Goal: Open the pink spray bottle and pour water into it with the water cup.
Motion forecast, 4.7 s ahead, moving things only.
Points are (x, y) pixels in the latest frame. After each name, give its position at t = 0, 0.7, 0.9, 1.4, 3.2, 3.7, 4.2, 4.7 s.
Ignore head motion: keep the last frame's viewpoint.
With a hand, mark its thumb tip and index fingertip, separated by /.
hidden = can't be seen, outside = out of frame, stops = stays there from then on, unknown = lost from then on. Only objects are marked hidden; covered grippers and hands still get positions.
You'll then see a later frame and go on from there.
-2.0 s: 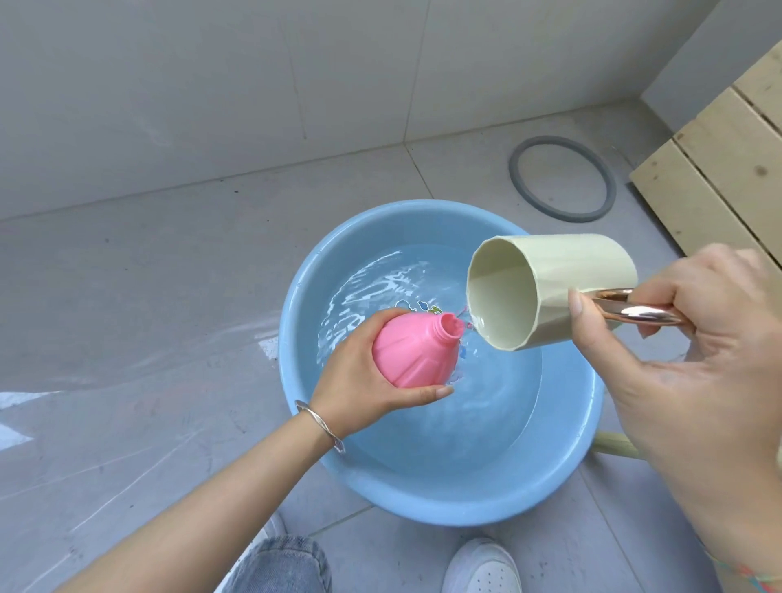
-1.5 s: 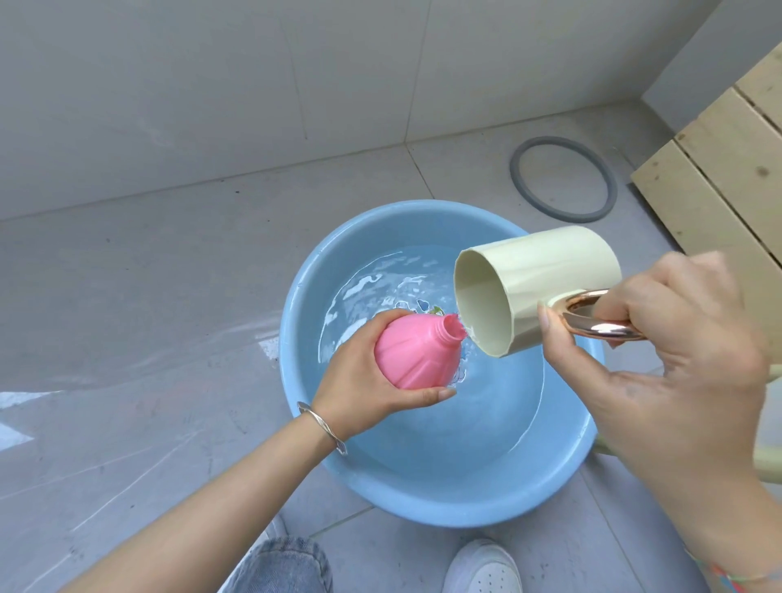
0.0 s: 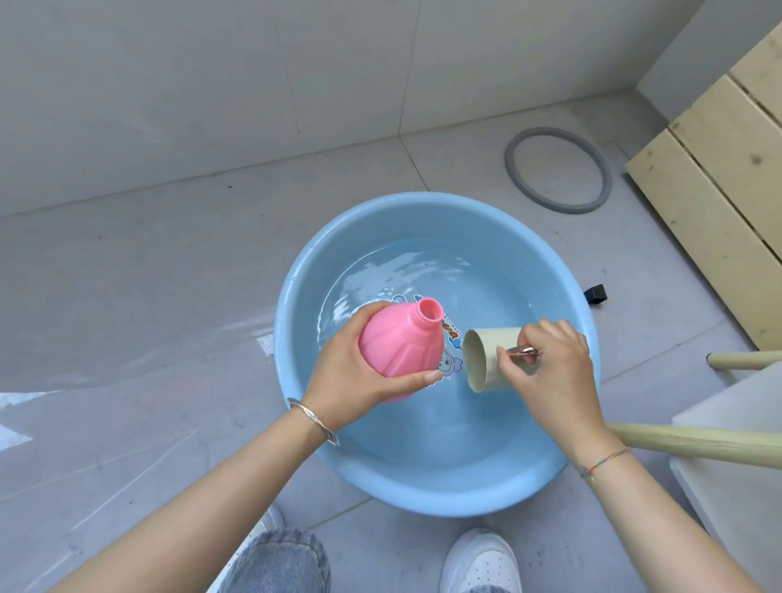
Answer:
pink spray bottle: (402, 342) (401, 342) (405, 343) (410, 345) (407, 344) (432, 315) hidden hidden
cream mug with gold handle: (495, 358) (505, 340) (513, 313) (513, 293) (526, 275) (596, 260) hidden hidden
left hand: (440, 379)/(403, 308) (439, 380)/(402, 309) (440, 382)/(405, 309) (445, 387)/(410, 312) (447, 385)/(409, 310) (478, 361)/(436, 269) unknown
right hand: (499, 356)/(523, 362) (543, 325)/(574, 356) (579, 300)/(605, 339) (587, 282)/(627, 326) (604, 266)/(647, 311) (677, 283)/(691, 328) unknown

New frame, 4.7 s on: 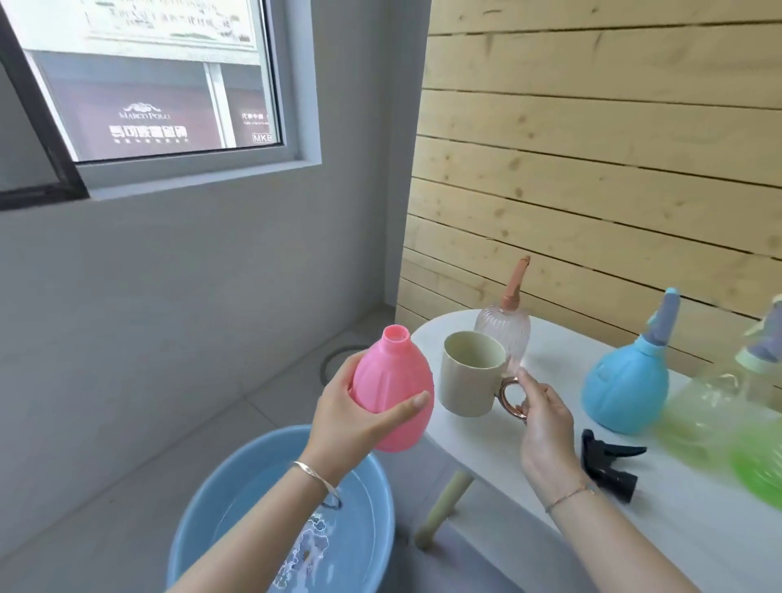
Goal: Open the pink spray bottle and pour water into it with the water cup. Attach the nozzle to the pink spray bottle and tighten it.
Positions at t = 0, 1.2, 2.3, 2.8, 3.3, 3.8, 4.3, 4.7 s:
pink spray bottle: (392, 390) (554, 445) (638, 492) stops
cream mug with gold handle: (472, 373) (488, 396) stops
black spray nozzle: (606, 463) (596, 460) outside (667, 393) (660, 398) (653, 388) (663, 402) (673, 407)
left hand: (426, 402)/(391, 352) (601, 468)/(546, 404) (693, 526)/(623, 445) (682, 526)/(618, 442) (684, 527)/(615, 440) (681, 526)/(619, 442) (688, 529)/(620, 441) (689, 529)/(618, 441)
right hand: (519, 368)/(529, 397) (609, 489)/(612, 479) outside (686, 432)/(664, 412) (666, 439)/(655, 423) (672, 434)/(655, 414) (661, 439)/(671, 427) (666, 444)/(747, 449)

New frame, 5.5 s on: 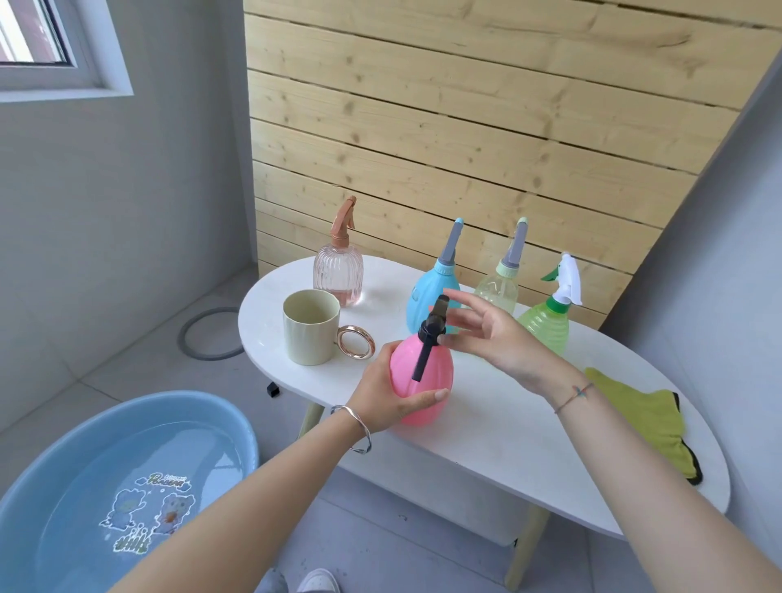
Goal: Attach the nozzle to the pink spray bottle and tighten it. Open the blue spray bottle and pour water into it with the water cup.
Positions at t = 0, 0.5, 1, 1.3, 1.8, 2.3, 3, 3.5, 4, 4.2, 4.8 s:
pink spray bottle: (422, 378) (422, 378) (418, 380) (419, 381) (419, 381) (397, 276) (382, 291) stops
black spray nozzle: (431, 333) (424, 311) (424, 305) (427, 304) (433, 305) (420, 196) (393, 228) stops
blue spray bottle: (428, 296) (428, 296) (428, 296) (428, 296) (428, 296) (428, 296) (428, 296) (428, 296) (427, 298) (429, 302) (485, 308)
grey and blue spray nozzle: (450, 245) (450, 245) (450, 245) (450, 245) (450, 245) (450, 245) (450, 245) (450, 245) (445, 243) (463, 237) (528, 183)
left hand: (445, 393)/(414, 345) (445, 392)/(414, 344) (434, 392)/(420, 347) (436, 394)/(418, 350) (423, 381)/(409, 351) (333, 225)/(343, 236) (337, 241)/(337, 246) (343, 245)/(345, 254) (407, 287)/(386, 261) (443, 319)/(405, 266) (473, 268)/(487, 293)
right hand: (439, 342)/(436, 298) (433, 338)/(423, 314) (422, 339)/(412, 321) (416, 338)/(420, 325) (423, 350)/(421, 327) (395, 229)/(404, 214) (375, 254)/(380, 243) (408, 255)/(424, 222) (432, 263)/(439, 260) (436, 254)/(445, 254) (527, 211)/(492, 214)

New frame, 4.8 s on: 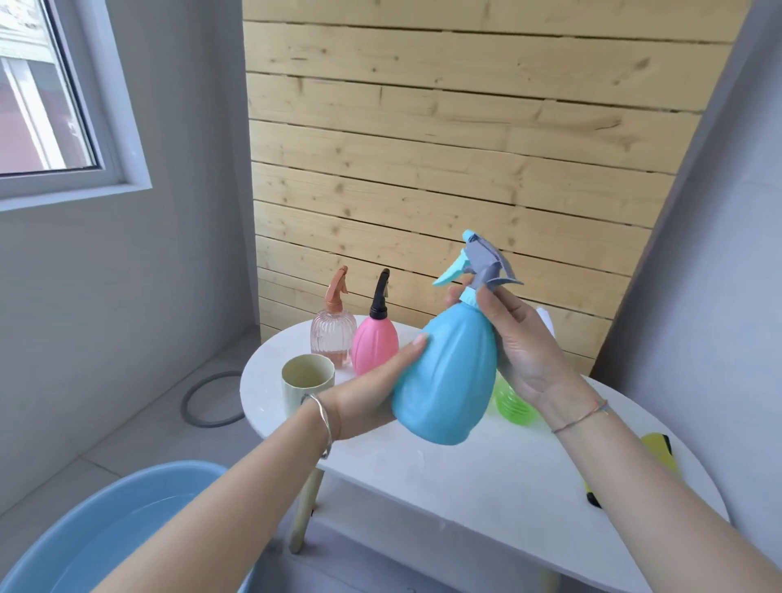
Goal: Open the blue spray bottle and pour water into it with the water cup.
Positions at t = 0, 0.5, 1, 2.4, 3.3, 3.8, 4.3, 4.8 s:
cream mug with gold handle: (308, 383) (308, 383) (308, 383) (308, 383) (301, 391) (142, 427) (135, 505) (153, 556)
blue spray bottle: (446, 373) (450, 367) (448, 373) (358, 434) (212, 468) (57, 544) (57, 578) outside
grey and blue spray nozzle: (479, 263) (485, 259) (481, 265) (426, 419) (419, 427) hidden hidden hidden
left hand: (442, 335)/(460, 353) (454, 327)/(454, 337) (466, 344)/(450, 331) (370, 417)/(370, 392) (233, 471)/(226, 432) (86, 538)/(72, 513) (82, 571)/(59, 555) (94, 586)/(65, 576)
right hand: (478, 287)/(456, 286) (469, 280)/(459, 279) (465, 284)/(453, 284) (417, 431)/(442, 428) (349, 387)/(339, 402) (211, 400)/(209, 423) (166, 469)/(177, 487) (169, 537)/(188, 534)

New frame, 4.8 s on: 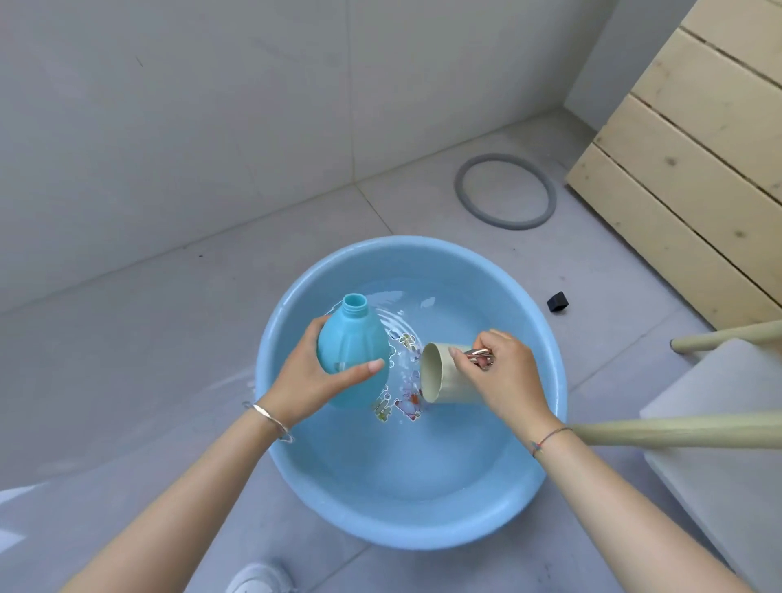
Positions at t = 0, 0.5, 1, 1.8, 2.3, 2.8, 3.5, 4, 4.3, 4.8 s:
cream mug with gold handle: (448, 373) (435, 387) (430, 351) (403, 345) (400, 340) (397, 335) (385, 328) (380, 326) (432, 337) (442, 383)
blue spray bottle: (353, 352) (339, 358) (349, 360) (371, 370) (372, 373) (377, 375) (377, 373) (378, 375) (370, 372) (364, 369)
left hand: (384, 367)/(349, 322) (363, 372)/(335, 328) (381, 383)/(350, 332) (398, 411)/(376, 338) (396, 413)/(377, 342) (402, 416)/(379, 345) (403, 411)/(379, 344) (406, 414)/(383, 346) (400, 407)/(375, 347) (393, 398)/(366, 342)
right hand: (454, 348)/(485, 366) (448, 362)/(478, 381) (502, 322)/(528, 356) (499, 305)/(530, 336) (496, 300)/(532, 330) (489, 293)/(527, 327) (461, 301)/(498, 325) (447, 310)/(485, 339) (497, 299)/(525, 329) (457, 362)/(482, 374)

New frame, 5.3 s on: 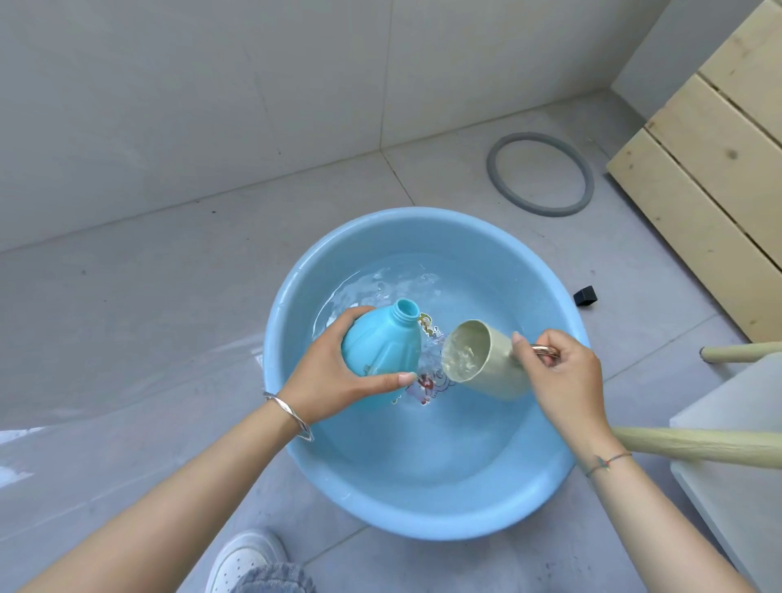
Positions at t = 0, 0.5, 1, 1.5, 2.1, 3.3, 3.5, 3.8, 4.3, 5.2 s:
cream mug with gold handle: (484, 359) (498, 312) (512, 311) (520, 302) (518, 295) (494, 277) (503, 303) (488, 367) (484, 371) (497, 307)
blue spray bottle: (382, 344) (397, 351) (405, 354) (400, 353) (397, 357) (395, 355) (389, 351) (386, 348) (386, 349) (396, 352)
left hand: (412, 380)/(388, 318) (428, 393)/(399, 322) (433, 398)/(407, 324) (430, 396)/(403, 322) (426, 399)/(402, 325) (426, 400)/(397, 325) (421, 393)/(393, 323) (419, 387)/(390, 320) (419, 386)/(391, 321) (429, 396)/(400, 321)
right hand: (514, 335)/(545, 368) (579, 287)/(613, 337) (577, 284)/(607, 330) (572, 279)/(608, 323) (552, 272)/(591, 316) (499, 284)/(535, 326) (537, 279)/(571, 315) (498, 341)/(530, 361) (486, 349)/(516, 366) (570, 280)/(605, 328)

